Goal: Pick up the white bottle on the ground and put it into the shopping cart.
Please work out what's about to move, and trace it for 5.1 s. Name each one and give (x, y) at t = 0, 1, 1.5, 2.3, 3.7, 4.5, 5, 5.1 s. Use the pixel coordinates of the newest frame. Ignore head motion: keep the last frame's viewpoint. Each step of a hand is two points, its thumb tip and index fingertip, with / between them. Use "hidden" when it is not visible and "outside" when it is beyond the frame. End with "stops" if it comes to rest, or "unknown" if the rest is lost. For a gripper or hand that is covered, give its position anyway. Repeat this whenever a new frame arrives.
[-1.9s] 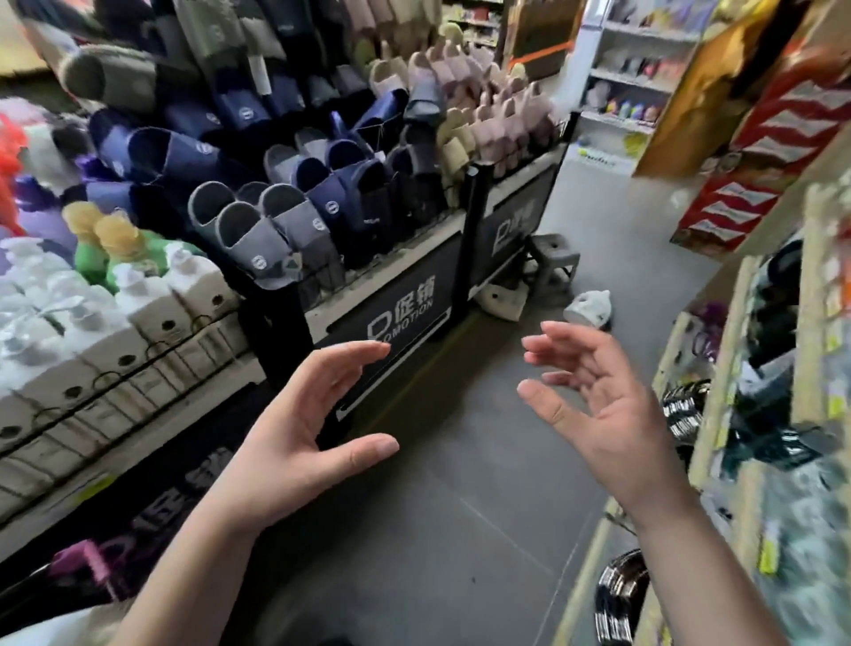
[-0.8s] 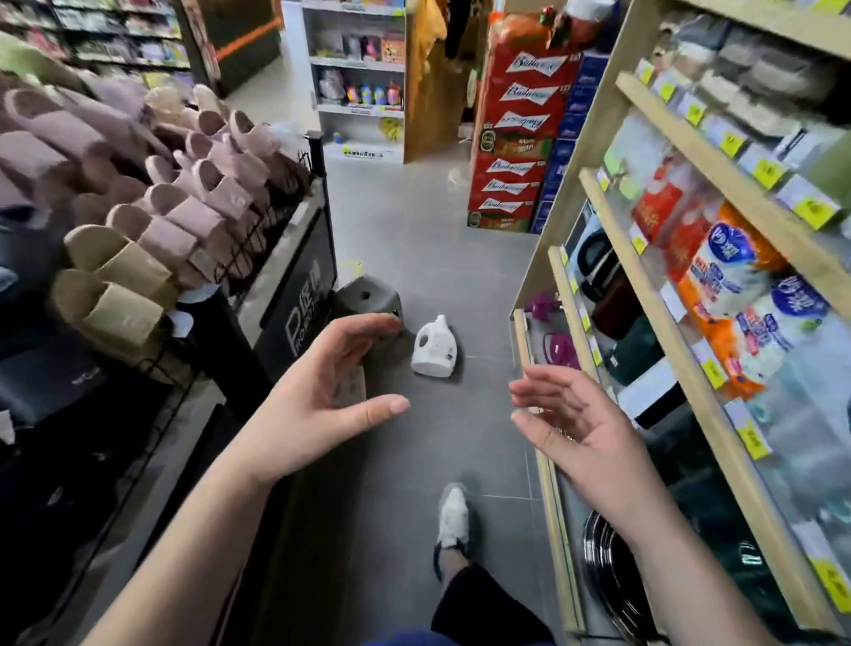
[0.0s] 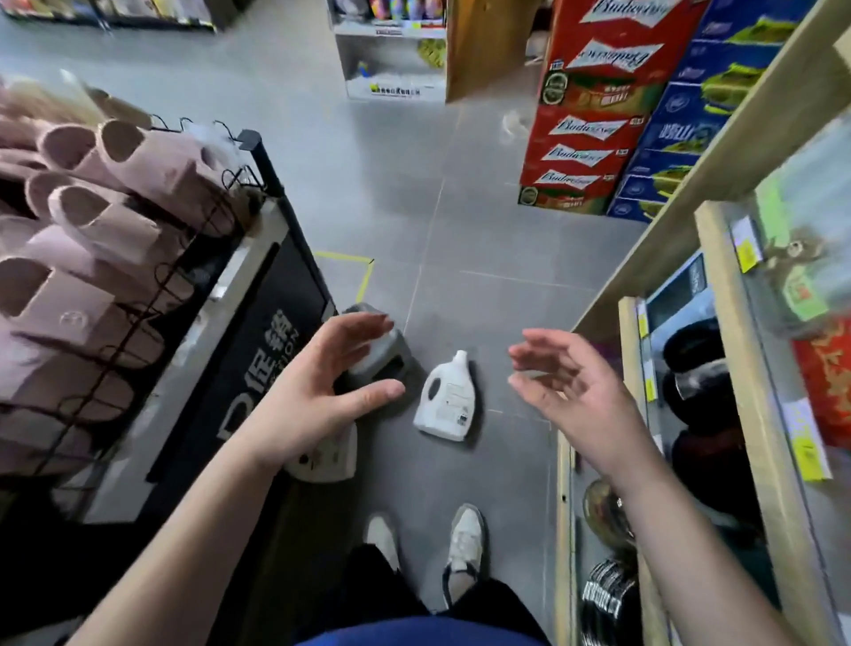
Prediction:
white laundry detergent bottle: (447, 400) (447, 400) (449, 396) (439, 443) (440, 415) (435, 369) (373, 266) (354, 254)
left hand: (403, 383)/(385, 324) (439, 397)/(426, 381) (439, 411)/(424, 402) (439, 426)/(420, 415) (436, 425)/(436, 392) (424, 382)/(416, 344) (319, 293)/(308, 192) (296, 287)/(284, 176)
right hand: (517, 382)/(523, 337) (457, 390)/(469, 387) (453, 404)/(470, 412) (446, 430)/(464, 432) (449, 438)/(458, 406) (446, 393)/(457, 353) (375, 311)/(407, 224) (360, 312)/(388, 211)

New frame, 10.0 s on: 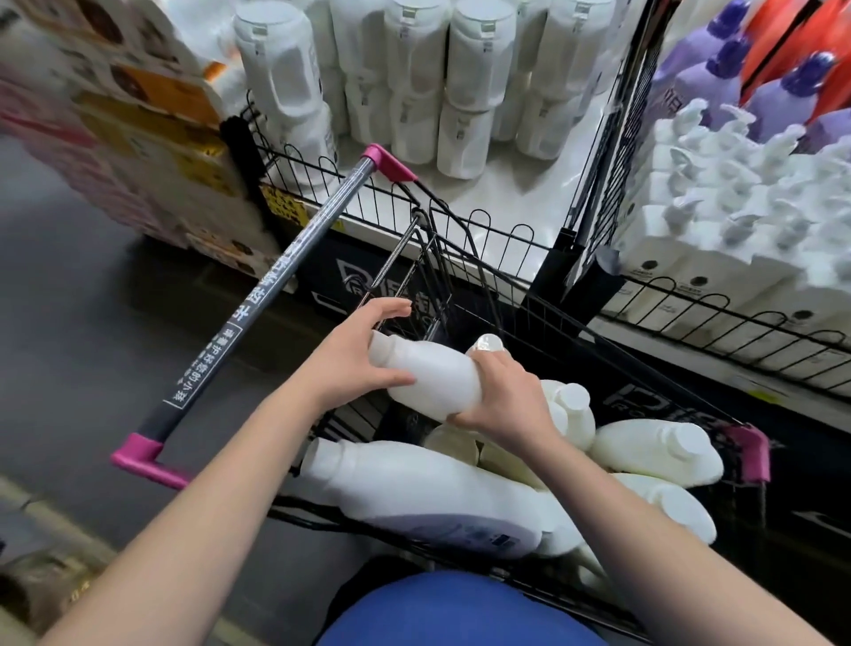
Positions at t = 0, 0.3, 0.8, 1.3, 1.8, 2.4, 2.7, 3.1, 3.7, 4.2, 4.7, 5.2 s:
white laundry detergent bottle: (435, 380) (446, 387) (549, 426) (549, 426) hidden hidden hidden hidden hidden hidden hidden hidden
left hand: (413, 379)/(408, 306) (425, 387)/(425, 314) (616, 398)/(640, 285) outside outside unknown
right hand: (446, 418)/(463, 366) (458, 409)/(480, 350) (694, 420)/(743, 338) outside outside unknown

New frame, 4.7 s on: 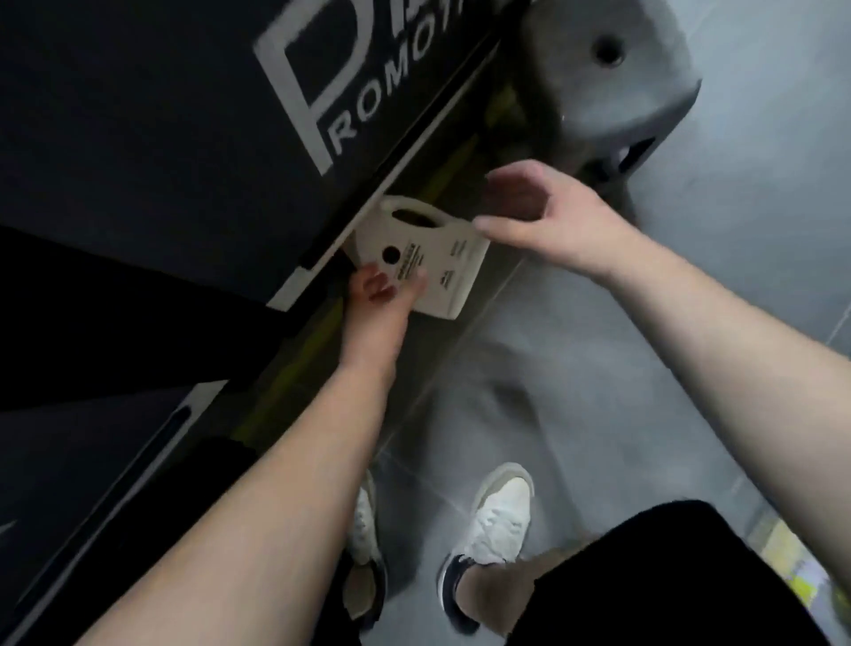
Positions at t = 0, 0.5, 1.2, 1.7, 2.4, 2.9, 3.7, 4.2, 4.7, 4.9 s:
white laundry detergent bottle: (419, 257) (414, 259) (433, 324) (432, 356) (459, 271) (458, 310) (502, 315) hidden hidden hidden
left hand: (433, 271)/(390, 262) (427, 284)/(401, 299) (426, 303)/(395, 303) (431, 312)/(404, 324) (446, 266)/(423, 233) (431, 341)/(443, 270) (461, 378)/(471, 230) unknown
right hand: (468, 221)/(483, 178) (444, 254)/(459, 219) (459, 321)/(481, 325) (446, 339)/(473, 337) (475, 287)/(510, 246) (476, 349)/(484, 280) (530, 404)/(565, 249) unknown

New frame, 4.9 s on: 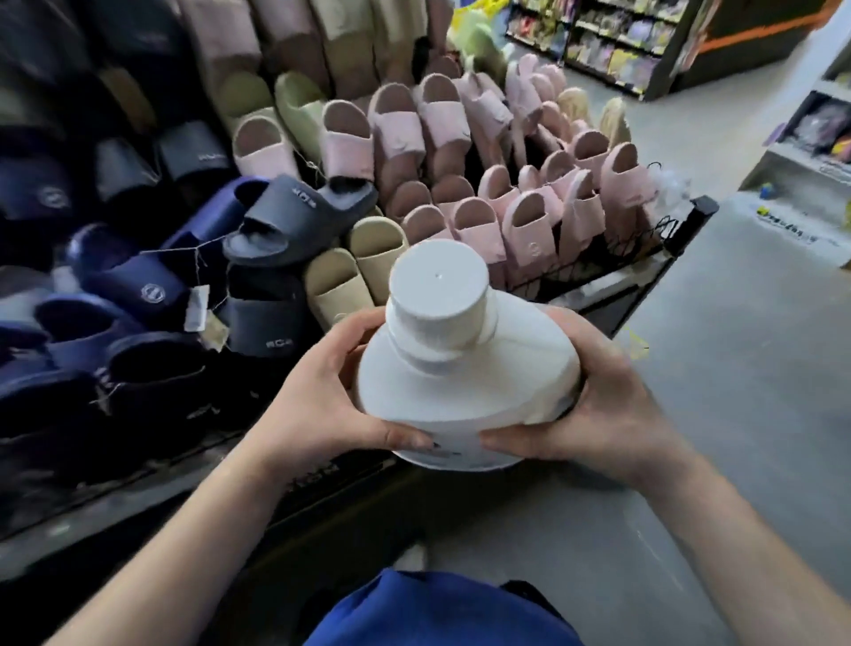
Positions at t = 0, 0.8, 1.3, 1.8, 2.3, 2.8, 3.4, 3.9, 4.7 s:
white laundry detergent bottle: (465, 373) outside hidden hidden hidden hidden hidden hidden hidden
left hand: (426, 446)/(409, 317) outside unknown
right hand: (482, 439)/(502, 313) outside unknown

